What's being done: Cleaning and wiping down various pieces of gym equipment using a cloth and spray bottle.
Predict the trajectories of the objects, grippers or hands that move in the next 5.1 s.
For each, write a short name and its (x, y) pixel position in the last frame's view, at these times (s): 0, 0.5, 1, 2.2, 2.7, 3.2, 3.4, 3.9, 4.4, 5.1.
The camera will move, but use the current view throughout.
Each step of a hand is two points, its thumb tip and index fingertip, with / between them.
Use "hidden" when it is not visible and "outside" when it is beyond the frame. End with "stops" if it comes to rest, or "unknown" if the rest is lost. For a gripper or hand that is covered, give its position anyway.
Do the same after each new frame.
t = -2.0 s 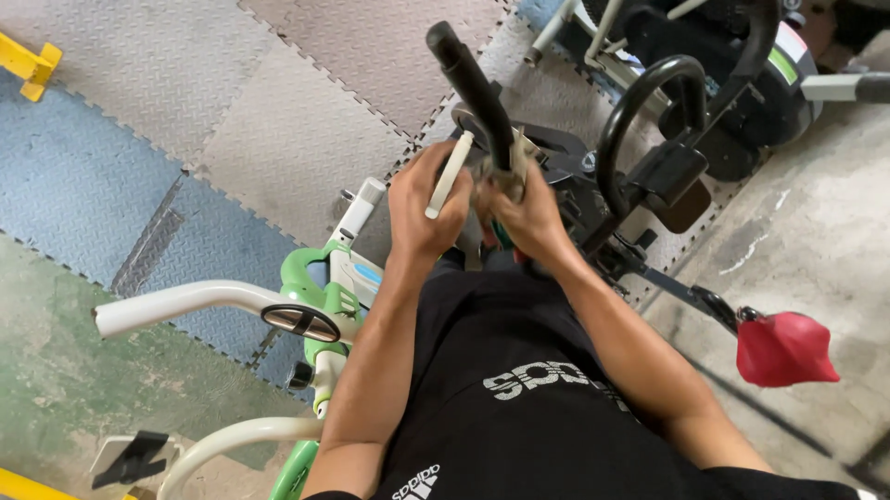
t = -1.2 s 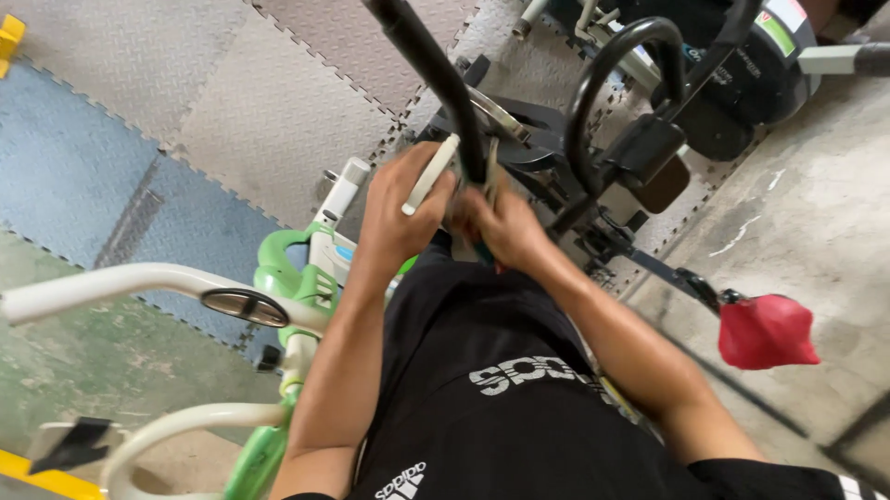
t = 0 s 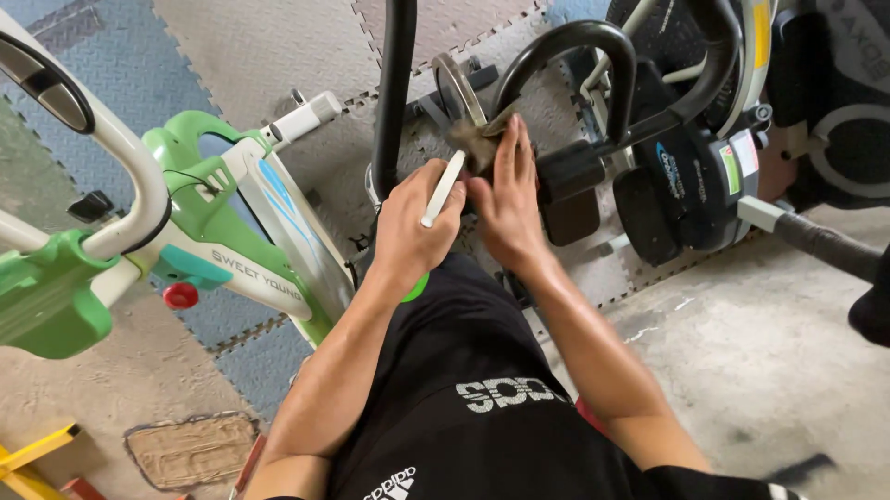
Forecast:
green spray bottle with white nozzle: (441, 194) (429, 179) (425, 160) (379, 178) (441, 186) (481, 182) (480, 187) (495, 194) (509, 215) (529, 255)
red and grey cleaning cloth: (487, 139) (493, 129) (489, 125) (566, 85) (516, 39) (612, 74) (567, 27) (609, 78) (674, 141) (709, 154)
left hand: (459, 183)/(451, 180) (448, 170)/(444, 165) (448, 157)/(442, 157) (455, 110)/(462, 112) (498, 107)/(495, 114) (524, 91)/(506, 50) (536, 94)/(518, 61) (543, 95)/(517, 57) (573, 134)/(514, 54) (590, 185)/(578, 134)
right hand: (472, 178)/(516, 121) (466, 130)/(469, 140) (472, 126)/(510, 108) (537, 96)/(581, 55) outside/(549, 28) (611, 88)/(645, 38) (573, 28)/outside (622, 82)/(636, 37) (653, 173)/(633, 150) (642, 127)/(626, 125)

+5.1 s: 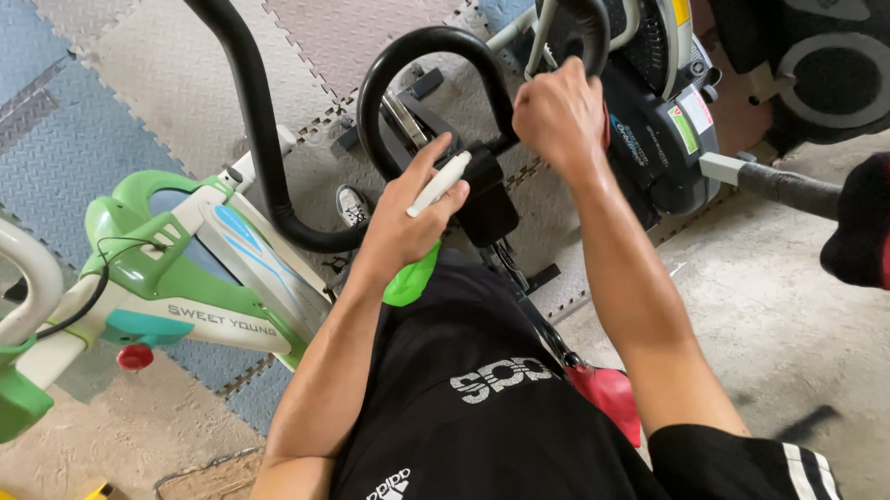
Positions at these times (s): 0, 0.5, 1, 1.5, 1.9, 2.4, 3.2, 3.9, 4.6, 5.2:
green spray bottle with white nozzle: (419, 267) (374, 255) (337, 269) (329, 260) (323, 268) (340, 269) (399, 307) (413, 358) (366, 348) (383, 313)
red and grey cleaning cloth: (604, 128) (499, 150) (494, 149) (443, 141) (462, 143) (496, 202) (523, 211) (488, 238) (463, 202) (420, 162)
left hand: (462, 187)/(445, 136) (413, 175)/(419, 169) (391, 201)/(394, 197) (377, 193)/(387, 193) (378, 208)/(386, 207) (397, 210)/(401, 212) (433, 232)/(430, 228) (421, 283)/(419, 283) (381, 283)/(381, 278) (386, 258)/(386, 252)
right hand: (531, 112)/(518, 113) (519, 181)/(508, 134) (415, 153)/(439, 165) (454, 130)/(463, 135) (470, 140)/(475, 139) (515, 210)/(516, 202) (477, 233)/(495, 203) (470, 283)/(457, 267) (452, 206)/(437, 185) (416, 186)/(402, 163)

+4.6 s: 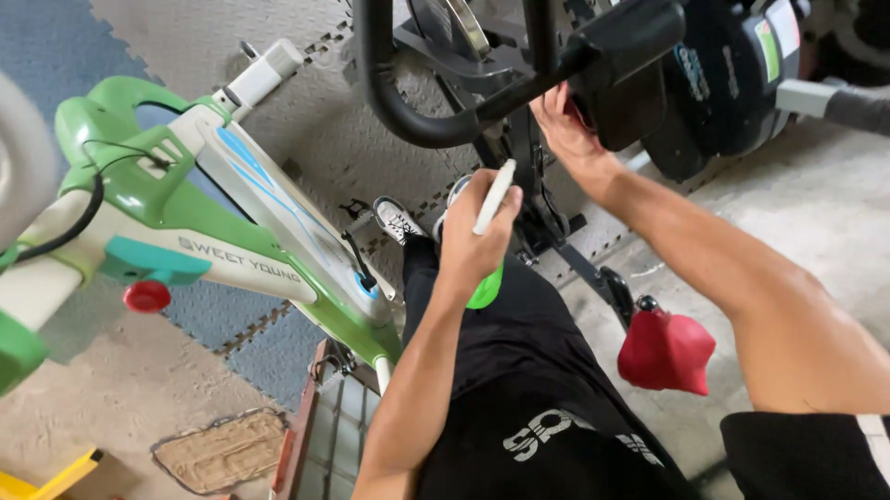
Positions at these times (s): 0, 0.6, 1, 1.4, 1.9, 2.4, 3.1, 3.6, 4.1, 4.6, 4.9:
green spray bottle with white nozzle: (488, 278) (478, 242) (467, 236) (418, 172) (382, 153) (396, 112) (383, 106) (390, 118) (384, 109) (379, 107) (366, 70)
red and grey cleaning cloth: (573, 106) (505, 60) (476, 56) (472, 80) (452, 62) (429, 49) (429, 41) (404, 28) (410, 31) (389, 30) (384, 70)
left hand: (515, 190)/(505, 187) (485, 172)/(481, 166) (467, 167)/(461, 166) (427, 160)/(427, 157) (389, 144)/(391, 143) (399, 105)/(401, 105) (386, 98)/(387, 98) (380, 76)/(385, 78) (371, 69)/(378, 75) (367, 71)/(373, 76) (368, 64)/(371, 70)
right hand: (555, 112)/(542, 82) (496, 93)/(482, 60) (448, 79)/(450, 68) (475, 92)/(461, 76) (443, 81)/(438, 67) (420, 56)/(416, 42) (417, 53)/(411, 37) (396, 43)/(391, 29) (402, 43)/(402, 31) (389, 56)/(373, 43) (390, 70)/(379, 59)

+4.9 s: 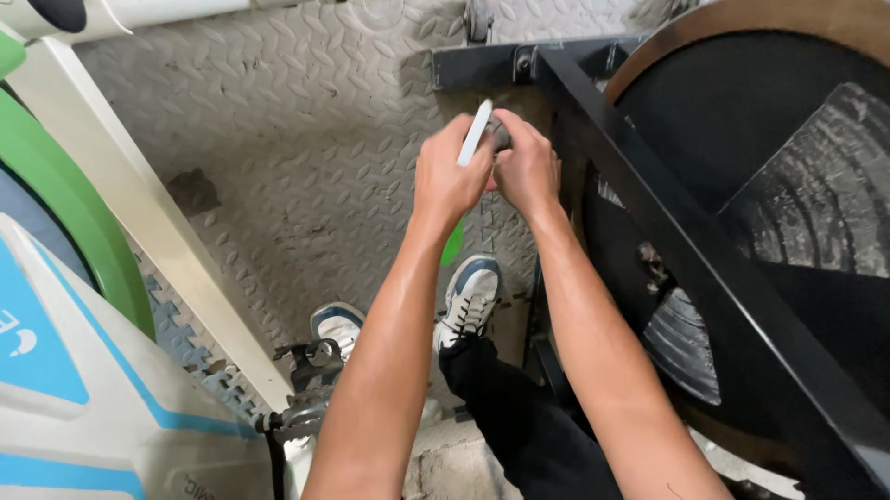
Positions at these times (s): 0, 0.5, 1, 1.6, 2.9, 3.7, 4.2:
green spray bottle with white nozzle: (473, 137) (445, 161) (428, 165) (439, 187) (822, 462) (546, 436) (676, 490)
red and grey cleaning cloth: (498, 139) (482, 73) (492, 76) (476, 77) outside (888, 478) (770, 465)
left hand: (488, 132)/(480, 139) (458, 154)/(454, 138) (444, 155)/(437, 139) (456, 176)/(450, 158) (861, 490)/(886, 433) (766, 467)/(763, 415) outside/(699, 464)
right hand: (510, 149)/(500, 111) (498, 101)/(507, 48) (495, 102)/(506, 49) (479, 111)/(477, 49) unknown

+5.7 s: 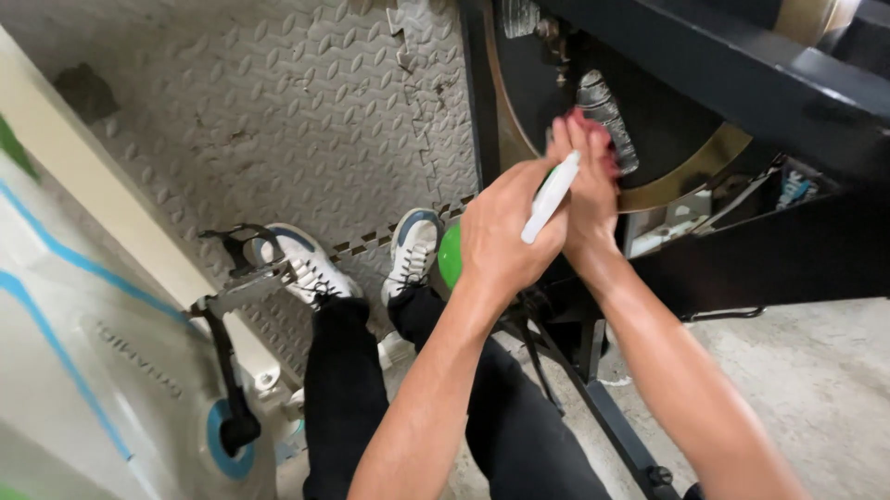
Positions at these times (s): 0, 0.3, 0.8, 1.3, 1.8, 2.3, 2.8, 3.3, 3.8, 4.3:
green spray bottle with white nozzle: (547, 203) (566, 211) (562, 215) (522, 188) (480, 130) (465, 106) (452, 94) (444, 85) (436, 63) (446, 110)
red and grey cleaning cloth: (591, 136) (664, 115) (667, 101) (616, 147) (527, 63) (498, 70) (521, 13) (462, 11) outside (471, 85)
left hand: (560, 196)/(558, 162) (582, 209)/(582, 166) (586, 206)/(580, 169) (537, 176)/(528, 145) (492, 122)/(482, 96) (474, 100)/(467, 76) (464, 84)/(454, 65) (454, 75)/(443, 53) (445, 55)/(439, 34) (458, 102)/(451, 84)
right hand: (558, 169)/(558, 134) (622, 118)/(629, 83) (612, 154)/(627, 100) (583, 182)/(577, 149) (505, 101)/(506, 64) (487, 96)/(486, 67) (473, 7)/outside (452, 42)/(449, 8) (447, 13)/outside (460, 102)/(488, 76)

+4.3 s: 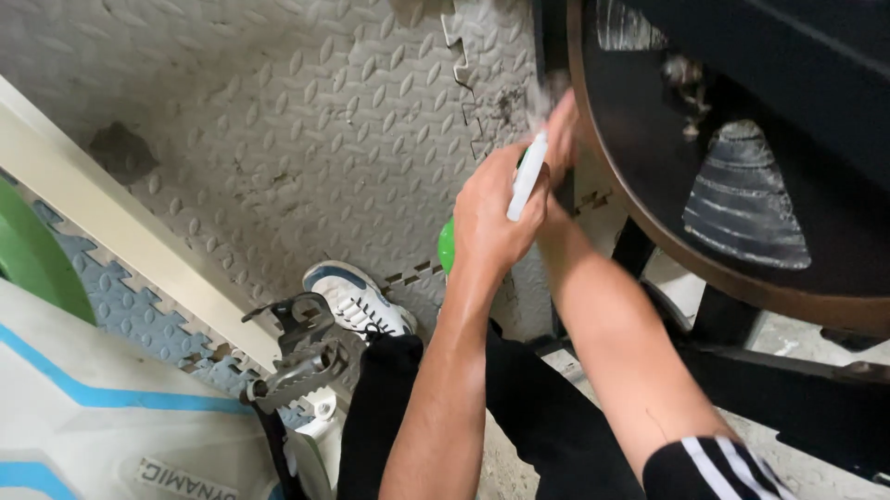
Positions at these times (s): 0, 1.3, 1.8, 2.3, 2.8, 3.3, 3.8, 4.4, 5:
green spray bottle with white nozzle: (524, 182) (537, 236) (548, 249) (572, 293) (619, 359) (661, 409) outside outside hidden
red and grey cleaning cloth: (545, 103) (566, 210) (550, 162) (567, 215) (651, 257) (667, 254) (788, 367) outside outside
left hand: (541, 173)/(531, 147) (553, 233)/(546, 216) (564, 249)/(553, 236) (583, 299)/(578, 276) (626, 363)/(614, 342) (665, 424)/(661, 394) outside outside unknown
right hand: (530, 124)/(567, 90) (526, 222)/(569, 203) (537, 188)/(569, 155) (553, 252)/(562, 222) (610, 293)/(605, 264) (621, 289)/(650, 287) (696, 416)/(690, 397) outside outside

